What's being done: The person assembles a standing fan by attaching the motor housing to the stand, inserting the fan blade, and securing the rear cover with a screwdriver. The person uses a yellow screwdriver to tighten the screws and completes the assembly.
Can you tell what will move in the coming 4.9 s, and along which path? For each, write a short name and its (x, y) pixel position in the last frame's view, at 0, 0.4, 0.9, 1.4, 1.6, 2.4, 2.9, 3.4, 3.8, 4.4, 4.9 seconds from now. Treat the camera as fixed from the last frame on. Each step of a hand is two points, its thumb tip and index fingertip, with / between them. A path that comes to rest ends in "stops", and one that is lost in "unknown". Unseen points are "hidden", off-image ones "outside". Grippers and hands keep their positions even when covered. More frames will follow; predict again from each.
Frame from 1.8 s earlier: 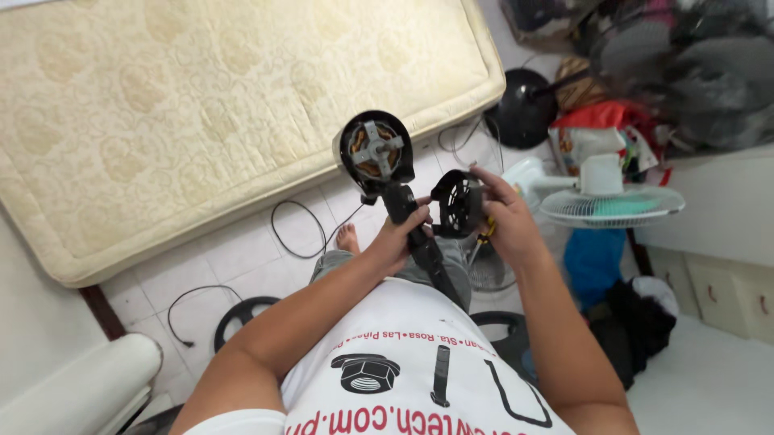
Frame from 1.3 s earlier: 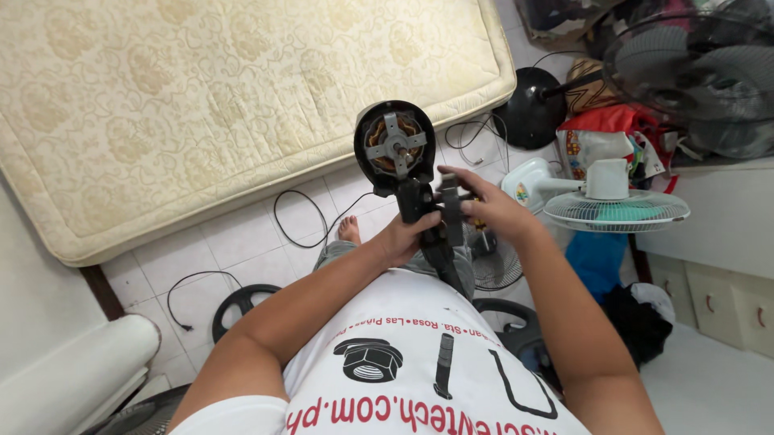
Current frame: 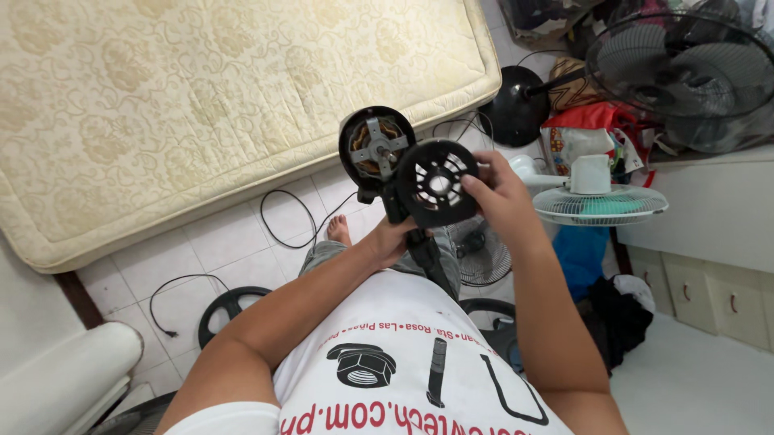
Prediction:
black fan stand with motor: (394, 201) (371, 168) (410, 213) (410, 212) (410, 209) (413, 207) (417, 215) stops
round black motor cover: (438, 184) (423, 188) (402, 156) (400, 154) (403, 149) (406, 156) (410, 161) stops
left hand: (425, 216)/(431, 207) (428, 217)/(435, 211) (436, 224)/(437, 212) (436, 223)/(438, 212) (439, 220)/(438, 216) (437, 222)/(445, 209) (445, 233)/(447, 226) (448, 236)/(448, 226) (448, 237)/(448, 231) (448, 230)/(447, 223) (446, 234)/(443, 227)
right hand: (466, 181)/(467, 162) (460, 182)/(456, 162) (433, 146)/(429, 135) (432, 151)/(437, 131) (437, 147)/(447, 119) (392, 212)/(435, 140) (415, 221)/(435, 133) (427, 214)/(414, 133) (424, 213)/(427, 136) (414, 208)/(429, 123) (409, 201)/(414, 121)

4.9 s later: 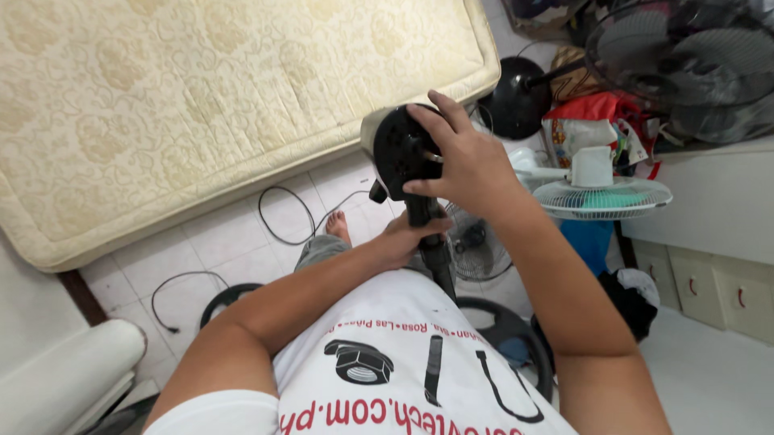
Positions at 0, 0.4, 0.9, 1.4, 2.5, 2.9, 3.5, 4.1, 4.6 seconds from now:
black fan stand with motor: (417, 208) (414, 216) (414, 217) (403, 212) (389, 211) (387, 214) (359, 218) (342, 243) (344, 212)
round black motor cover: (410, 150) (405, 155) (406, 156) (393, 153) (366, 155) (370, 157) (330, 184) (314, 243) (316, 208)
left hand: (448, 225)/(445, 218) (443, 232)/(444, 221) (442, 236)/(444, 223) (430, 230)/(432, 221) (415, 228)/(417, 215) (418, 229)/(419, 220) (387, 224)/(382, 216) (378, 255)/(397, 250) (380, 222)/(389, 219)
right hand: (408, 192)/(411, 109) (409, 195)/(432, 112) (426, 200)/(443, 121) (412, 192)/(420, 119) (426, 208)/(428, 179) (403, 195)/(416, 149) (402, 178)/(404, 168) (371, 123)/(374, 117) (374, 115)/(378, 117)

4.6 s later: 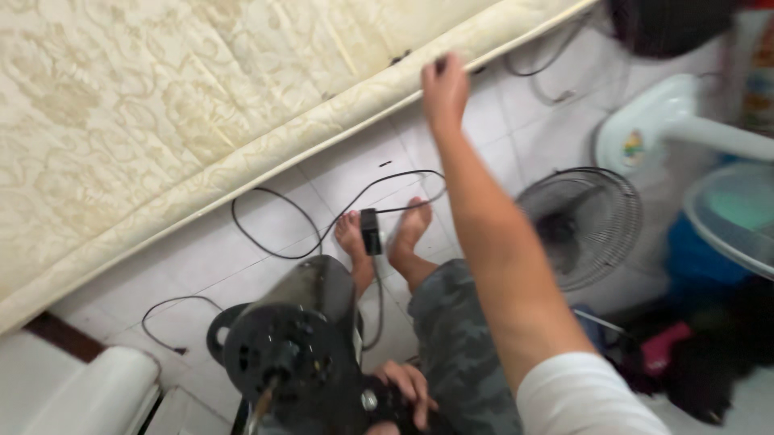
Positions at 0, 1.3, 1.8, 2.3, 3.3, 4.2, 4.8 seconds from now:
black fan stand with motor: (333, 369) outside outside outside outside outside outside
round black motor cover: (284, 365) outside outside outside outside outside outside
left hand: (387, 416)/(406, 394) outside outside outside outside outside outside
right hand: (428, 63)/(437, 66) outside outside outside outside outside outside

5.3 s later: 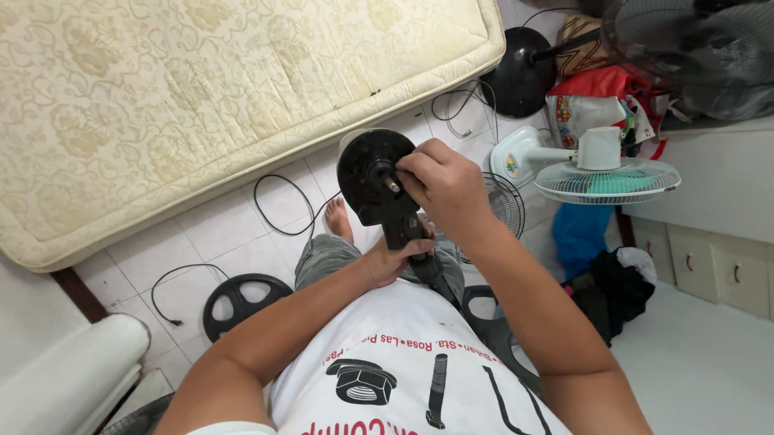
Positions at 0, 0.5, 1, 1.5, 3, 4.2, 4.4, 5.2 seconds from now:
black fan stand with motor: (400, 228) (399, 224) (400, 223) (400, 222) (397, 218) (396, 213) stops
round black motor cover: (379, 173) (377, 170) (377, 168) (377, 166) (373, 161) (372, 156) stops
yellow and black screwdriver: hidden hidden hidden hidden hidden (465, 166) (461, 164) (440, 157)
left hand: (430, 247)/(428, 233) (428, 245)/(427, 231) (429, 243)/(426, 229) (429, 241)/(427, 228) (427, 236)/(425, 223) (424, 229)/(424, 218) stops
right hand: (400, 171)/(403, 164) (404, 171)/(405, 159) (402, 170)/(407, 159) (405, 169)/(404, 159) (400, 163)/(405, 154) (476, 133)/(480, 109) (499, 133)/(501, 120) (455, 139)/(463, 133)

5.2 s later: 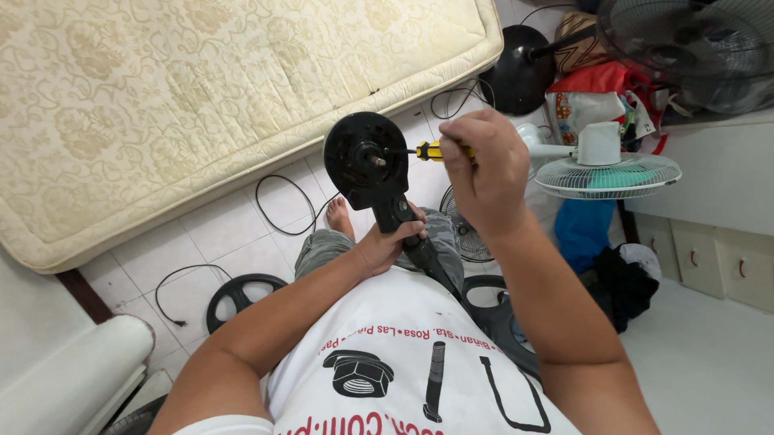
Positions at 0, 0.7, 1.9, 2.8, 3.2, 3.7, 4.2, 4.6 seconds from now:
round black motor cover: (366, 157) (367, 155) (384, 159) (384, 159) (380, 157) stops
yellow and black screwdriver: (429, 151) (425, 151) (444, 161) (443, 158) (424, 163) (421, 155) (431, 159) (434, 155)
right hand: (444, 133)/(451, 126) (413, 156)/(437, 136) (444, 185)/(467, 162) (443, 180)/(469, 160) (431, 183)/(445, 155) (426, 172)/(447, 161) (433, 178)/(438, 151) (430, 173)/(442, 144)

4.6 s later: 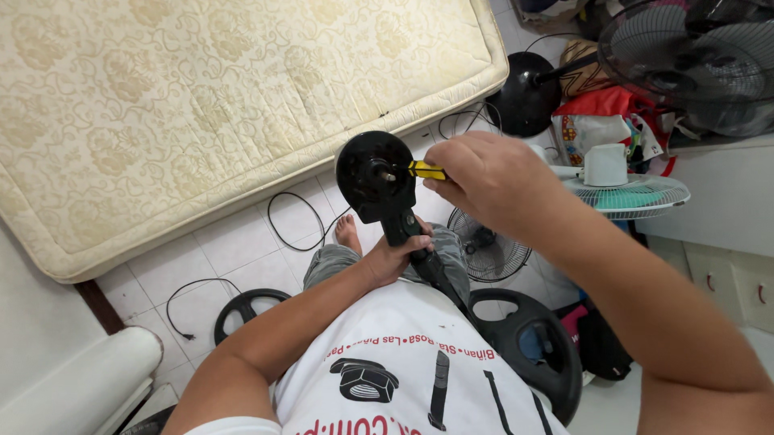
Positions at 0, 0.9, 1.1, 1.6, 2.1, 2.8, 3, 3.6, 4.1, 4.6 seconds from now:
black fan stand with motor: (399, 226) (404, 231) (401, 228) (403, 228) (398, 227) (380, 225) (380, 220) (350, 244) (369, 207) (382, 230)
round black motor cover: (376, 173) (381, 178) (378, 176) (380, 177) (374, 178) (347, 200) (341, 210) (333, 249) (332, 177) (353, 182)
yellow and black screwdriver: (427, 170) (433, 173) (431, 171) (427, 182) (416, 173) (465, 59) (397, 91) (369, 111) (426, 118) (419, 195)
small screw: hidden hidden hidden hidden hidden (359, 124) (359, 124) (359, 124) (369, 145) (396, 194)
left hand: (427, 242)/(427, 234) (431, 247)/(429, 235) (429, 244)/(427, 234) (430, 243)/(429, 234) (427, 243)/(425, 233) (408, 226)/(401, 216) (407, 220)/(405, 214) (402, 254)/(417, 243) (387, 206)/(387, 207) (406, 239)/(407, 233)
right hand: (425, 187)/(434, 160) (437, 187)/(439, 160) (431, 188)/(437, 161) (434, 198)/(433, 168) (415, 187)/(421, 163) (446, 68)/(454, 51) (387, 86)/(389, 85) (368, 111)/(372, 110) (412, 121)/(415, 117) (400, 198)/(402, 190)

